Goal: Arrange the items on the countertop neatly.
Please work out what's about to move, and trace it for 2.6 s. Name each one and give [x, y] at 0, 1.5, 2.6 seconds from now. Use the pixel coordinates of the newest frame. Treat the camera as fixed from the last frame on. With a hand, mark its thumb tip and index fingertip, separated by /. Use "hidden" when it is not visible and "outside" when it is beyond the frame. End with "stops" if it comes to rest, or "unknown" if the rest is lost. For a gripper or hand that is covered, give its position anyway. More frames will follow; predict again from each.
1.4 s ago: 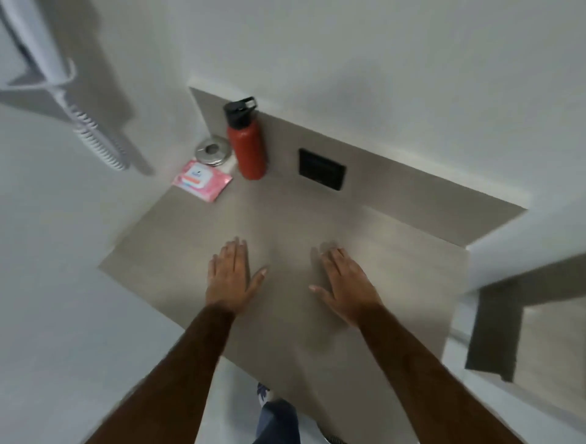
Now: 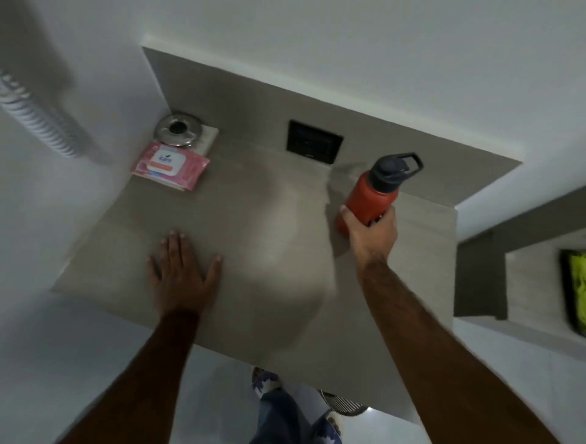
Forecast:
red water bottle with black cap: [374, 195] [426, 184] [426, 184]
pink wet wipes pack: [170, 166] [170, 166] [253, 197]
round steel ashtray: [178, 130] [178, 130] [320, 190]
left hand: [216, 260]/[182, 241] [182, 197]/[140, 186] [269, 215]/[224, 183]
right hand: [341, 208]/[371, 199] [235, 160]/[227, 144] [315, 211]/[319, 190]

